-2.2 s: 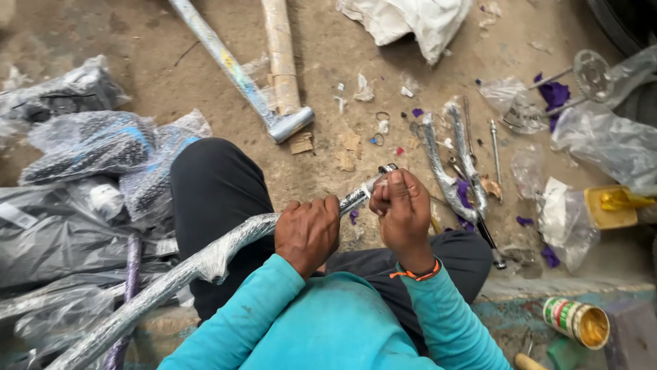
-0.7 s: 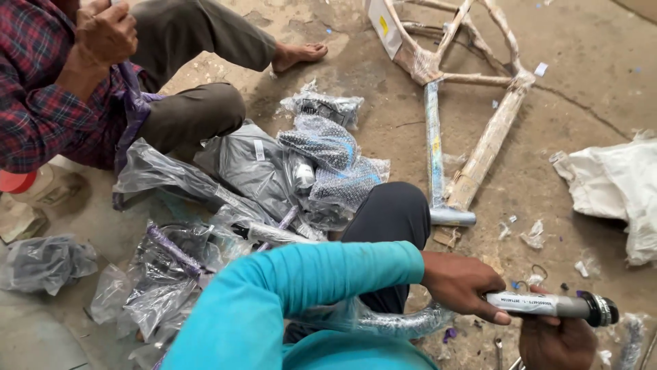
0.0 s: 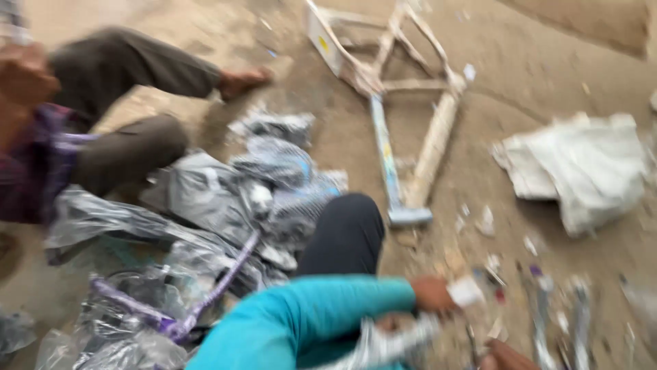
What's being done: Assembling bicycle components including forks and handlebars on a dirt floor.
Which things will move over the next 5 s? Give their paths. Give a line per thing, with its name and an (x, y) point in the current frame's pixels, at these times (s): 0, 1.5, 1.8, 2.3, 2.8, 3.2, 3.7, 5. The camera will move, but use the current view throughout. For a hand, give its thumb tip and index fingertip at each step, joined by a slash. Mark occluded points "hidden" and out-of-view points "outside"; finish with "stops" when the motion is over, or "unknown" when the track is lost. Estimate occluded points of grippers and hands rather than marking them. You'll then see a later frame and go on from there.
large plastic-wrapped bicycle fork: (431, 321) (420, 291) (417, 299) (412, 317) (403, 298) (412, 295) (397, 299) (407, 319)
small whitish plastic wrap scrap: hidden hidden hidden hidden hidden (427, 319) (433, 238) (442, 227)
left hand: (455, 309)/(454, 306) (436, 311)/(427, 293) (434, 319)/(427, 300) (414, 343)/(415, 308) (415, 318)/(417, 291) (416, 314)/(407, 284) (405, 299)/(400, 285) (397, 351)/(411, 313)
right hand: (488, 366)/(493, 366) (488, 310)/(479, 318) (500, 320)/(504, 286) (491, 325)/(486, 314) (456, 334)/(445, 323) (463, 303)/(460, 308) (490, 242)/(498, 260) (471, 355)/(463, 331)

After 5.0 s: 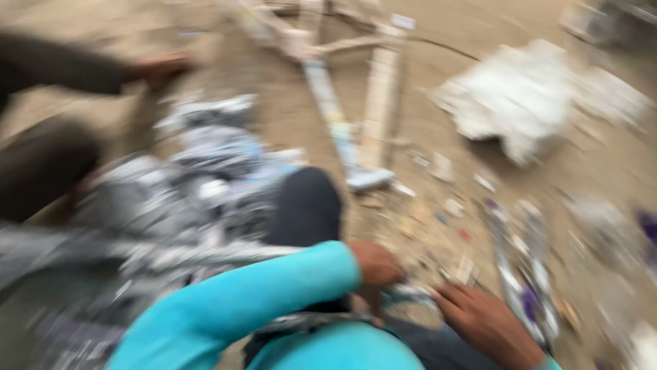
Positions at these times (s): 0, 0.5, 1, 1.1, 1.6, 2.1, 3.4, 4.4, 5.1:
large plastic-wrapped bicycle fork: (382, 294) (395, 305) (403, 281) (403, 277) (391, 262) (387, 264) (392, 261) (398, 268) (402, 246)
left hand: (374, 329)/(385, 287) (386, 329)/(401, 287) (378, 304)/(397, 271) (379, 292)/(397, 264) (388, 260)/(384, 259) (380, 249)/(376, 247) (377, 252)/(376, 249) (386, 265)/(382, 255) (384, 266)/(394, 248)

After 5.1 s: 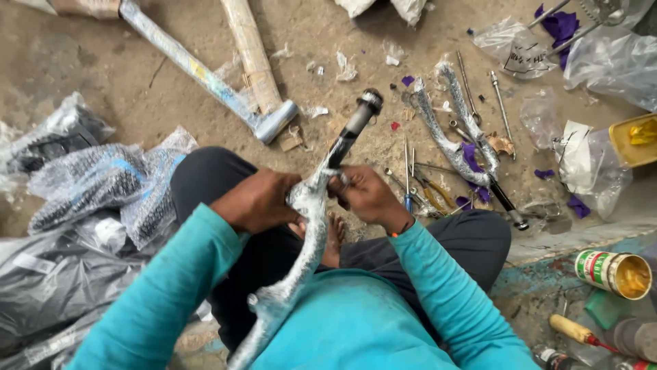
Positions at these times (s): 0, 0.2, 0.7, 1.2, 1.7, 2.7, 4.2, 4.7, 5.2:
large plastic-wrapped bicycle fork: (313, 190) (310, 199) (310, 201) (308, 203) (316, 208) (323, 209) (323, 213) (319, 215) (328, 210)
thin clear plastic wrap strip: hidden (333, 200) (300, 161) (272, 153) (298, 170) (313, 190) (320, 183) (304, 188) (333, 225)
left hand: (302, 225)/(305, 198) (295, 219)/(287, 200) (297, 210)/(285, 191) (283, 211)/(285, 183) (292, 218)/(300, 203) (332, 258)/(324, 246) (306, 225)/(288, 212) (299, 214)/(296, 196) (309, 218)/(293, 205)
right hand: (331, 183)/(327, 193) (327, 204)/(345, 209) (289, 141)/(301, 161) (284, 139)/(270, 151) (360, 137)/(319, 124) (323, 184)/(320, 181) (336, 178)/(331, 187) (314, 213)/(306, 185) (353, 231)/(374, 227)

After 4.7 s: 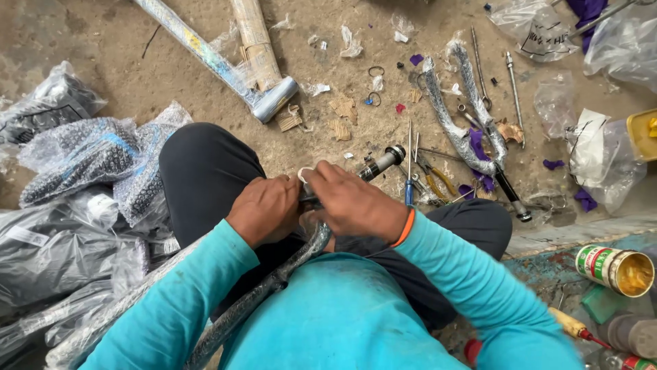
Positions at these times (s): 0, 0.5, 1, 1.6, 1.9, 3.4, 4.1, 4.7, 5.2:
large plastic-wrapped bicycle fork: (318, 206) (328, 201) (329, 196) (314, 191) (309, 195) (305, 231) (329, 207) (309, 225) (307, 215)
thin clear plastic wrap strip: (305, 176) (335, 215) (354, 171) (377, 119) (370, 119) stops
left hand: (298, 203)/(295, 185) (308, 208)/(291, 194) (312, 198)/(290, 188) (284, 213)/(272, 185) (255, 256)/(227, 205) (224, 274)/(194, 263) outside (294, 238)/(283, 216) (298, 214)/(289, 211)
right hand: (313, 204)/(305, 174) (353, 223)/(376, 220) (463, 196)/(457, 194) (393, 136)/(397, 112) (334, 198)/(323, 186) (335, 225)/(318, 209) (346, 208)/(332, 192) (339, 206)/(332, 197) (333, 207)/(326, 200)

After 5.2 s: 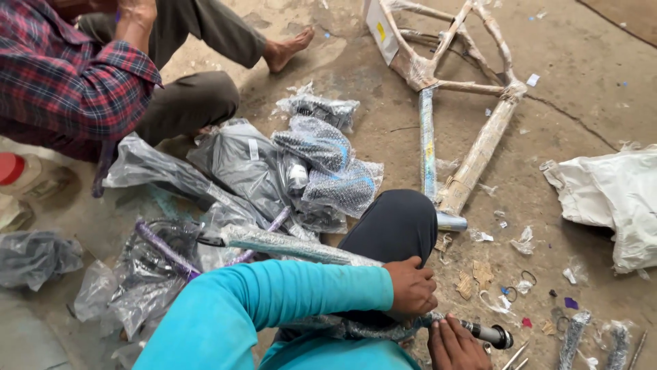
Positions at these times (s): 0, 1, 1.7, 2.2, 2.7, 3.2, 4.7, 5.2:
large plastic-wrapped bicycle fork: (419, 317) (420, 312) (435, 307) (434, 306) (433, 301) (427, 305) (430, 298) (403, 276)
left hand: (424, 310)/(416, 301) (425, 308)/(427, 301) (452, 309)/(443, 302) (467, 306)/(456, 300) (454, 304)/(454, 298) (456, 311)/(475, 297) (453, 316)/(486, 311) (450, 298)/(466, 299)
right hand: (436, 334)/(438, 323) (465, 322)/(477, 316) (471, 322)/(486, 315) (484, 319)/(487, 317) (480, 311)/(485, 319) (479, 322)/(470, 316) unknown

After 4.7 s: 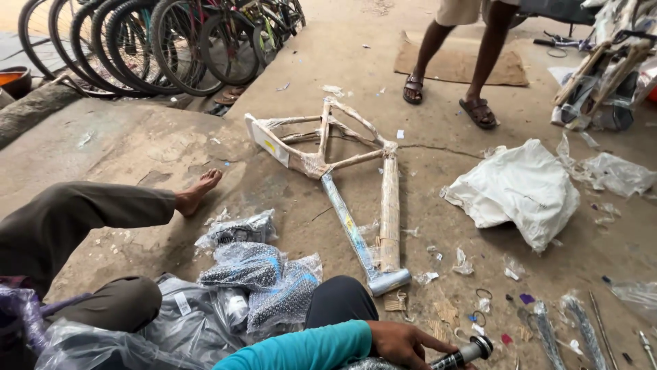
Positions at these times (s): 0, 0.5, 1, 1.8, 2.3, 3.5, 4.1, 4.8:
large plastic-wrapped bicycle fork: (402, 365) (379, 354) (400, 359) outside outside (417, 351) (412, 348) (421, 364)
left hand: outside/(452, 349) (426, 352)/(441, 343) (436, 360)/(435, 366) outside outside (405, 368)/(411, 346) (398, 358)/(410, 328) outside

